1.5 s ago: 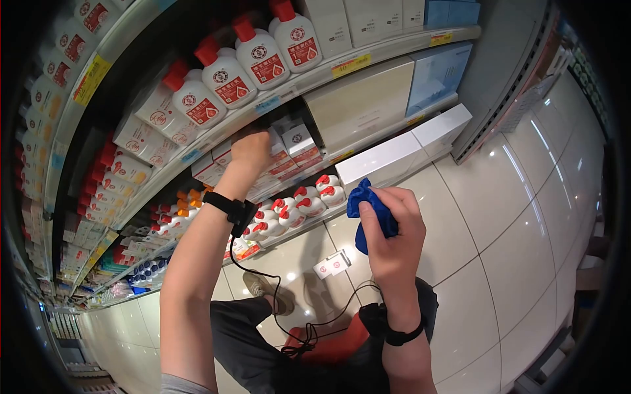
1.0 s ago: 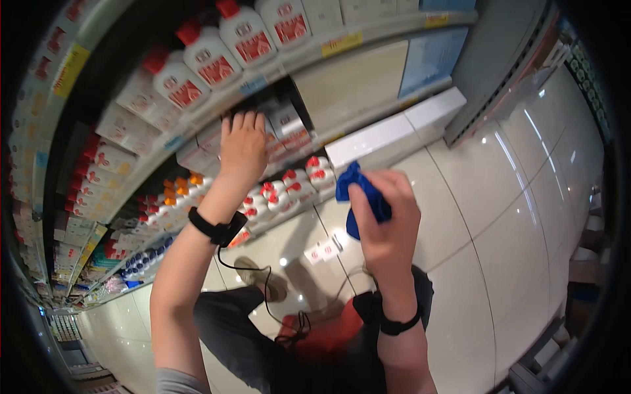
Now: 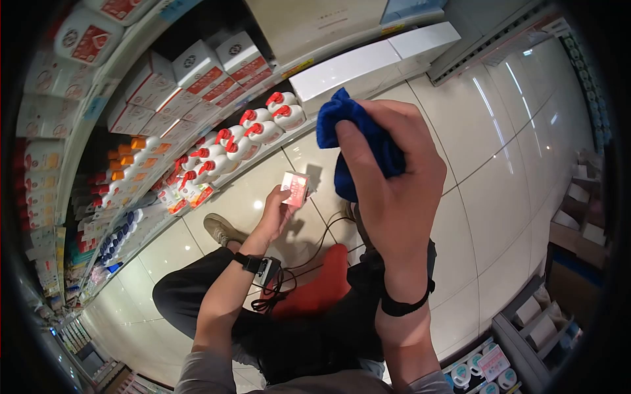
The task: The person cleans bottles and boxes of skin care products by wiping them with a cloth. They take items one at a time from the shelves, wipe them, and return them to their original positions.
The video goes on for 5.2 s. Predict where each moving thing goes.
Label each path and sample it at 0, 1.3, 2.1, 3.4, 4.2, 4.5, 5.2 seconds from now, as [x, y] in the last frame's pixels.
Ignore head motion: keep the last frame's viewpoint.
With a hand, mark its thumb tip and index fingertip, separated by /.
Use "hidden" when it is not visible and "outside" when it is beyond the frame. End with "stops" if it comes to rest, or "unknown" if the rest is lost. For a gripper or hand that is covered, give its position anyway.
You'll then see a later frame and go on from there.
blue cloth: [357, 143] [184, 244] [184, 227] [224, 200] [209, 220] [184, 226] [200, 213]
white and red box: [294, 189] [126, 240] [151, 239] [177, 245] [140, 222] [160, 228] [151, 229]
left hand: [293, 191]/[298, 185] [161, 222]/[196, 191] [224, 231]/[183, 201] [169, 229]/[186, 189] [141, 209]/[154, 173] [164, 219]/[176, 181] [151, 208]/[180, 182]
right hand: [347, 131]/[359, 108] [193, 254]/[175, 241] [198, 247]/[178, 231] [215, 181]/[219, 164] [197, 213]/[198, 193] [186, 234]/[182, 215] [194, 242]/[185, 220]

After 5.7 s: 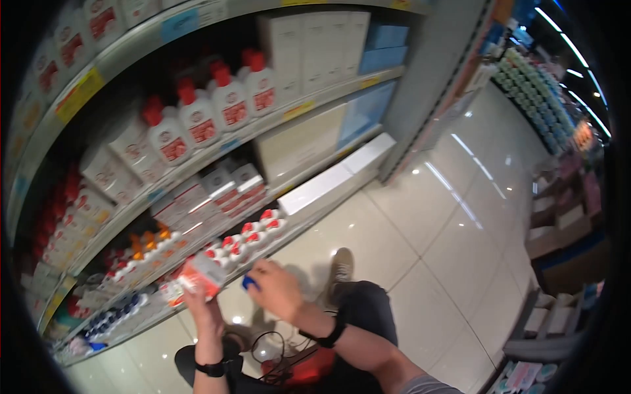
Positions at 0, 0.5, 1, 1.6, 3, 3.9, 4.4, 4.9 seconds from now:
blue cloth: [249, 282] [306, 241] [330, 236] [324, 240] [286, 255] [233, 265] [231, 277] [228, 291]
white and red box: [202, 277] [253, 185] [242, 169] stops
white and red box: [281, 298] [281, 298] [281, 298] [281, 298] [248, 291] [213, 284] [212, 278] [224, 278]
left hand: [198, 282]/[190, 267] [264, 202]/[244, 166] [254, 183]/[239, 154] [248, 182]/[237, 149] [231, 289]/[250, 281] [220, 284]/[211, 263] [241, 293]/[212, 270] [244, 298]/[220, 268]
right hand: [251, 287]/[250, 276] [302, 235]/[307, 225] [327, 231]/[330, 221] [319, 237]/[322, 227] [281, 251]/[285, 239] [233, 270]/[228, 257] [235, 287]/[223, 273] [233, 299]/[223, 286]

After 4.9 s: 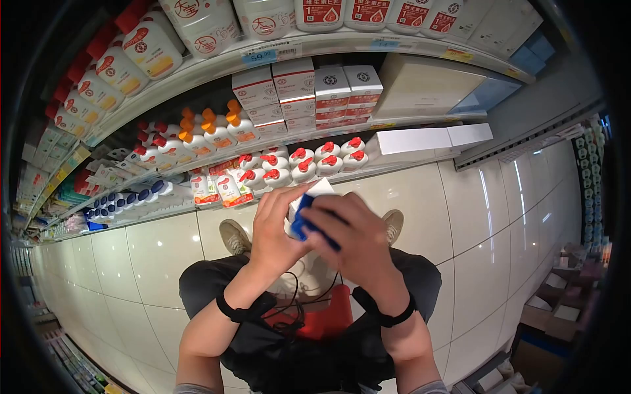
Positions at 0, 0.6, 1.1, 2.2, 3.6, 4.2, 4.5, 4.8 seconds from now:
blue cloth: [313, 221] [357, 196] [380, 203] [435, 213] [427, 212] [428, 213] [443, 213] [448, 216]
white and red box: [313, 202] [321, 206] [341, 231] [352, 71] [335, 72] stops
left hand: [315, 232]/[308, 186] [313, 228]/[318, 193] [321, 246]/[334, 219] [339, 95]/[325, 64] [333, 92]/[321, 58] [335, 92]/[324, 55] [361, 211]/[361, 188] [347, 241]/[330, 219]
right hand: [313, 233]/[311, 212] [352, 201]/[357, 182] [380, 203]/[377, 191] [436, 208]/[436, 198] [429, 211]/[427, 200] [429, 211]/[427, 203] [445, 206]/[446, 197] [450, 211]/[450, 202]

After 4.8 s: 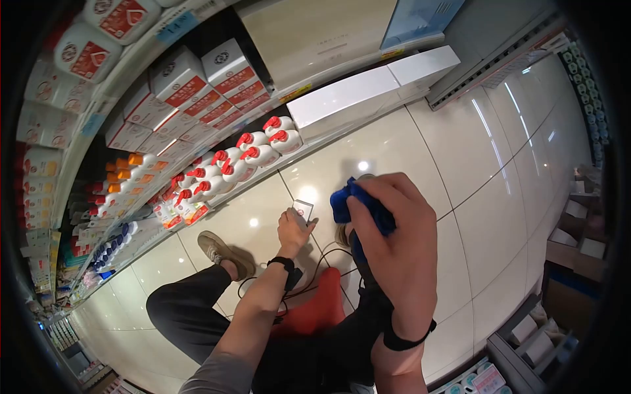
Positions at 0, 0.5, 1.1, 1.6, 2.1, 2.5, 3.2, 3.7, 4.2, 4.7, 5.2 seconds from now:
blue cloth: [361, 212] [351, 203] [189, 269] [198, 240] [191, 242] [182, 240] [175, 239] [178, 257] [258, 219] [296, 227] [285, 231]
white and red box: [302, 211] [304, 206] [187, 240] [184, 255] [158, 238] [165, 228] [182, 233] [163, 224] [185, 128] [224, 56] [216, 51]
left hand: [314, 226]/[290, 207] [314, 213]/[295, 207] [226, 265]/[192, 220] [222, 264]/[186, 215] [169, 234]/[173, 206] [154, 219]/[186, 197] [166, 221]/[197, 210] [143, 220]/[173, 201] [209, 164]/[175, 91] [230, 82]/[209, 35] [223, 58]/[203, 48]
right hand: [360, 204]/[364, 187] [348, 196]/[354, 180] [193, 279]/[180, 264] [195, 233]/[189, 221] [178, 225]/[177, 213] [173, 228]/[178, 211] [181, 249]/[166, 232] [184, 264]/[169, 253] [253, 203]/[256, 181] [290, 213]/[296, 187] [279, 219]/[285, 194]

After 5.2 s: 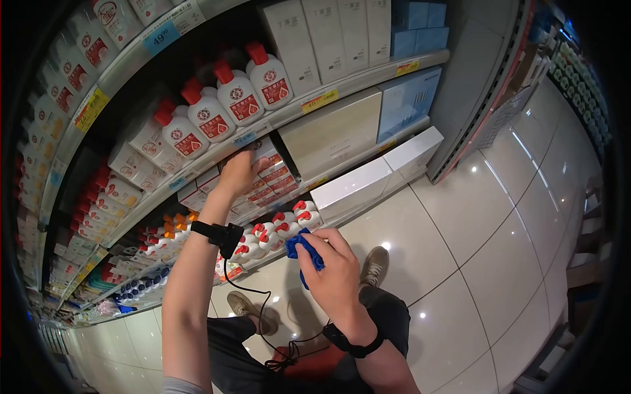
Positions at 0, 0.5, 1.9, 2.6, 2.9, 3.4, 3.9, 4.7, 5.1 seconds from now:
blue cloth: [305, 255] [305, 257] [250, 258] [258, 260] [276, 252] [271, 254] [262, 260] [260, 263] [269, 260]
white bottle with orange cap: [201, 222] [201, 222] [203, 224] [269, 293] [297, 286] [299, 290] [289, 287] [283, 292] [293, 286]
white bottle with orange cap: hidden hidden [193, 217] [268, 286] [295, 277] [296, 281] [285, 281] [278, 285] [268, 290]
left hand: [269, 159]/[255, 149] [273, 176]/[257, 152] [209, 232]/[197, 215] [271, 299]/[267, 284] [297, 293]/[295, 281] [301, 293]/[296, 278] [293, 293]/[283, 273] [283, 291]/[276, 280] [298, 296]/[296, 288]
right hand: [302, 249]/[306, 236] [302, 246]/[304, 236] [248, 252]/[248, 242] [253, 254]/[256, 244] [273, 248]/[275, 236] [268, 251]/[270, 240] [258, 254]/[260, 245] [254, 255]/[258, 244] [265, 253]/[266, 245]

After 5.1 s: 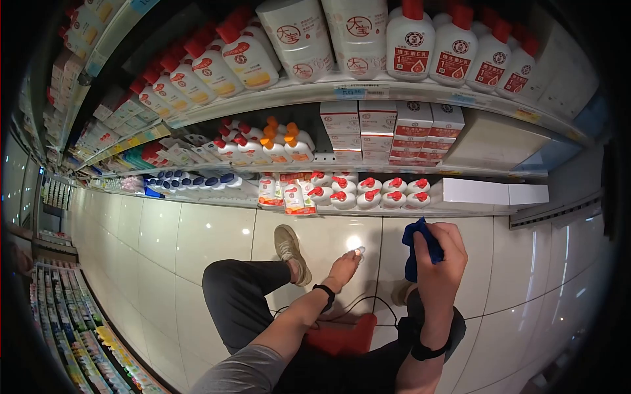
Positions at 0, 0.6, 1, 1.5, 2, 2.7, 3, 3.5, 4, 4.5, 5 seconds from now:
blue cloth: [421, 246] [405, 248] [367, 251] [330, 247] [322, 258] [341, 255] [354, 250] [363, 258] [364, 257] [364, 259] [405, 252]
white bottle with orange cap: [358, 253] [365, 279] [314, 230] [304, 223] [273, 232] [278, 196] [300, 150] [318, 139] [322, 138] [323, 138] [348, 151]
left hand: [358, 266]/[359, 257] [359, 267]/[360, 263] [296, 194]/[313, 193] [316, 199]/[335, 203] [284, 192]/[308, 206] [276, 159]/[294, 168] [308, 140]/[300, 134] [320, 132]/[310, 126] [315, 137]/[311, 120] [318, 135]/[313, 124] [355, 220]/[354, 213]
right hand: [420, 236]/[427, 228] [405, 234]/[410, 226] [373, 231]/[374, 225] [328, 251]/[325, 239] [316, 247]/[322, 236] [334, 237]/[339, 232] [347, 237]/[354, 229] [358, 245]/[366, 239] [359, 247]/[368, 239] [359, 251]/[368, 240] [404, 236]/[416, 227]

